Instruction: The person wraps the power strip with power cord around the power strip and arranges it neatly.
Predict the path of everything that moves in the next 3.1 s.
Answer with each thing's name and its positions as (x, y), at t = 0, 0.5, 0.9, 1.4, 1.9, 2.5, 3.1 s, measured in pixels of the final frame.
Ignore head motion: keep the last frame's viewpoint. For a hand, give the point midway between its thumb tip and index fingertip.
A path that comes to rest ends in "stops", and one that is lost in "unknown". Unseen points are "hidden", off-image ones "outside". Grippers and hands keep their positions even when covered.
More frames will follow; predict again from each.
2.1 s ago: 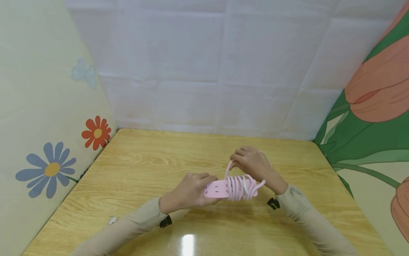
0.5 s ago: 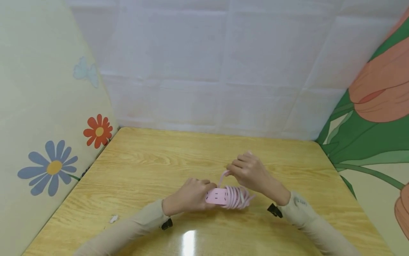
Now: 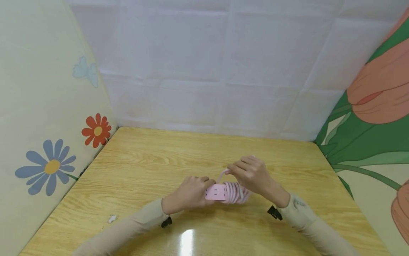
pink power strip with cord: (228, 193) (223, 176) (219, 163) (218, 163) (220, 162) (218, 158) (221, 160)
left hand: (217, 194) (216, 181) (212, 173) (212, 172) (214, 171) (212, 168) (216, 171)
right hand: (229, 171) (231, 170) (227, 174) (225, 181) (227, 188) stops

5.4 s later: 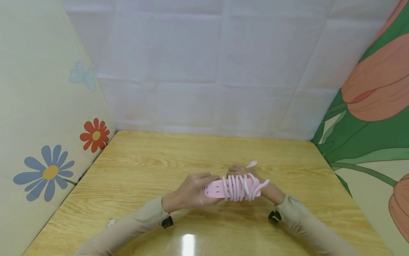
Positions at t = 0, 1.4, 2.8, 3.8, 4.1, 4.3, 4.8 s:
pink power strip with cord: (232, 188) (232, 203) (227, 193) (219, 168) stops
left hand: (223, 193) (219, 206) (217, 198) (212, 179) stops
right hand: (232, 185) (233, 173) (235, 173) (229, 177) (227, 178) (226, 180) (230, 171)

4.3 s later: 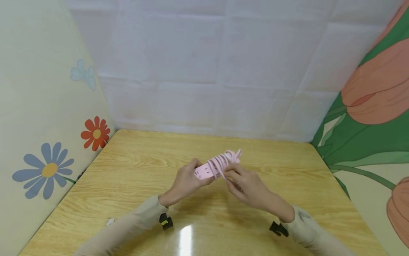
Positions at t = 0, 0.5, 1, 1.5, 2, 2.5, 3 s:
pink power strip with cord: (217, 166) (219, 168) (222, 175) (225, 169) (225, 170) (222, 169) hidden
left hand: (210, 177) (211, 179) (214, 183) (218, 175) stops
right hand: (225, 180) (229, 172) (229, 177) (234, 172) (234, 168) (231, 169) unknown

